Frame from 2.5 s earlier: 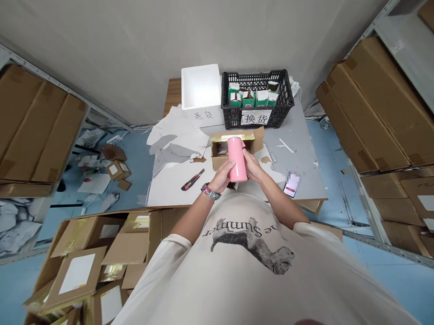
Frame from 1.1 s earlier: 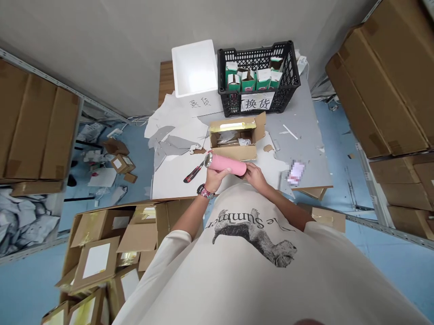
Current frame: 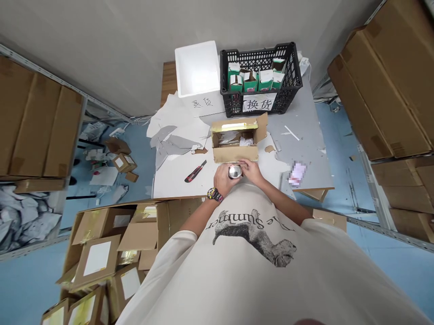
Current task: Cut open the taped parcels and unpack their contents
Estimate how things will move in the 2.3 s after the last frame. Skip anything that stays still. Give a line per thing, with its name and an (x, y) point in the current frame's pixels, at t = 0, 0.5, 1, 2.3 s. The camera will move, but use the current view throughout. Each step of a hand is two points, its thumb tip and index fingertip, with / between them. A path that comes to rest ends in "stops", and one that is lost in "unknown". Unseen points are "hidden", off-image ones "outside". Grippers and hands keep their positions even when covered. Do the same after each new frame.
pink thermos bottle: (234, 172) (233, 169) (232, 173) (257, 39)
small green and white product box: (238, 172) (233, 171) (232, 175) (258, 43)
left hand: (239, 176)/(234, 166) (232, 176)/(224, 165) (237, 179)/(231, 168) (231, 89)/(227, 80)

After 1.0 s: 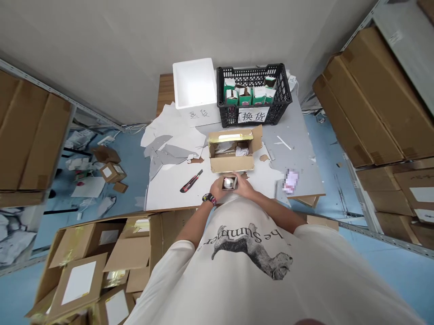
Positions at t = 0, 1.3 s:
pink thermos bottle: (229, 182) (251, 60)
small green and white product box: (229, 184) (251, 63)
left hand: (234, 188)/(228, 177) (228, 103)/(225, 95)

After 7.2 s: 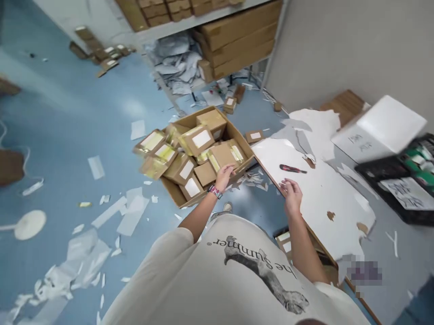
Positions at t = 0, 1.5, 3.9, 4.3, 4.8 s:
flat square parcel with large white label: hidden (202, 160) (134, 215) (140, 214) (149, 215)
long parcel with yellow tape and white strips: hidden (163, 132) (172, 144) (174, 143) (176, 144)
small parcel wrapped in shiny tape: hidden hidden (196, 172) (200, 181) (203, 180)
left hand: (234, 167)/(235, 166) (211, 169)/(207, 162) (124, 225)/(128, 223) (125, 224)/(126, 225) (134, 226)/(135, 226)
right hand: (286, 182)/(286, 181) (198, 145)/(203, 143) (167, 157)/(166, 140) (207, 182)/(197, 184) (168, 135)/(176, 127)

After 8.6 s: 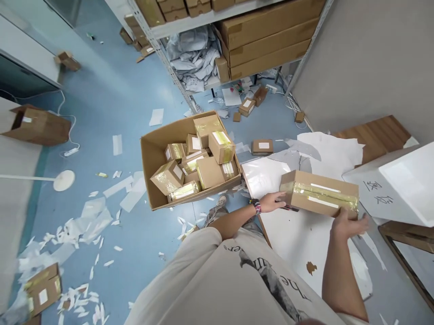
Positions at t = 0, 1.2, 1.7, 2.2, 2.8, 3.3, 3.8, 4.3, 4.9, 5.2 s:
long parcel with yellow tape and white strips: (320, 194) (319, 196) (319, 196) (319, 196) (319, 196) (319, 193) (317, 200) (365, 256) (351, 270) (346, 262)
bulky parcel with yellow tape and side label: (209, 127) (207, 125) (174, 130) (228, 117) (296, 158) (297, 153) stops
left hand: (284, 201)/(285, 192) (208, 140)/(207, 124) (167, 139)/(153, 125) (219, 153)/(206, 116) (271, 175)/(271, 161) (285, 188)/(282, 180) unknown
right hand: (341, 204)/(364, 203) (200, 134)/(197, 132) (199, 123)/(204, 126) (275, 111)/(266, 117) (317, 169)/(322, 163) (339, 216)/(346, 218) (335, 220)/(342, 221) (368, 300)/(373, 297) (340, 298)/(339, 297) (327, 303)/(327, 302)

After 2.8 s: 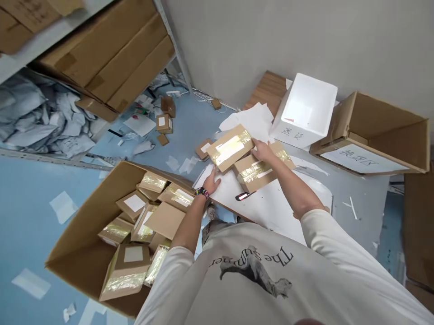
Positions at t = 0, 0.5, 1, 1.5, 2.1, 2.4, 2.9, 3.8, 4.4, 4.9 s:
red and black utility knife: (244, 195) (244, 195) (244, 195) (244, 195) (244, 195) (251, 189) (253, 187) (253, 187) (253, 180) (257, 194)
long parcel with yellow tape and white strips: (263, 167) (263, 165) (266, 170) (312, 187) (314, 198) (309, 196) (309, 196) (309, 196) (297, 191) (298, 190)
left hand: (224, 178)/(217, 165) (241, 179)/(236, 173) unknown
right hand: (250, 147)/(250, 139) (286, 169)/(291, 165) (286, 174)/(290, 170) (331, 211)/(333, 204) (322, 221)/(322, 218) (320, 228)/(321, 225) (316, 236)/(328, 243) unknown

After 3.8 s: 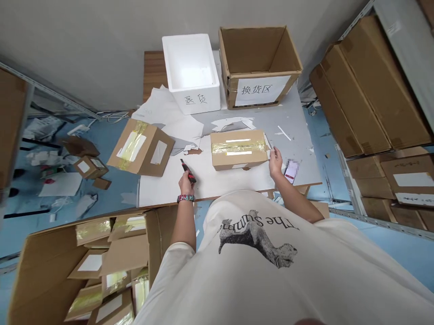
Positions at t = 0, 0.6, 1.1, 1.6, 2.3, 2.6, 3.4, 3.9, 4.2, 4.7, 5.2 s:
red and black utility knife: (188, 172) (181, 166) (181, 176) (181, 176) (181, 176) (181, 176) (181, 176) (183, 173) (209, 166) (264, 152) (263, 158)
long parcel with yellow tape and white strips: (239, 148) (226, 150) (228, 148) (232, 155) (237, 156) (238, 153) (226, 151) (237, 163) (236, 164) (235, 163) (230, 160)
left hand: (189, 170)/(192, 173) (186, 172)/(183, 171) (202, 145)/(205, 148) (208, 158)/(209, 157) (211, 168)/(209, 157) (222, 174)/(225, 163) (184, 165)/(197, 166) (194, 179)/(183, 176) unknown

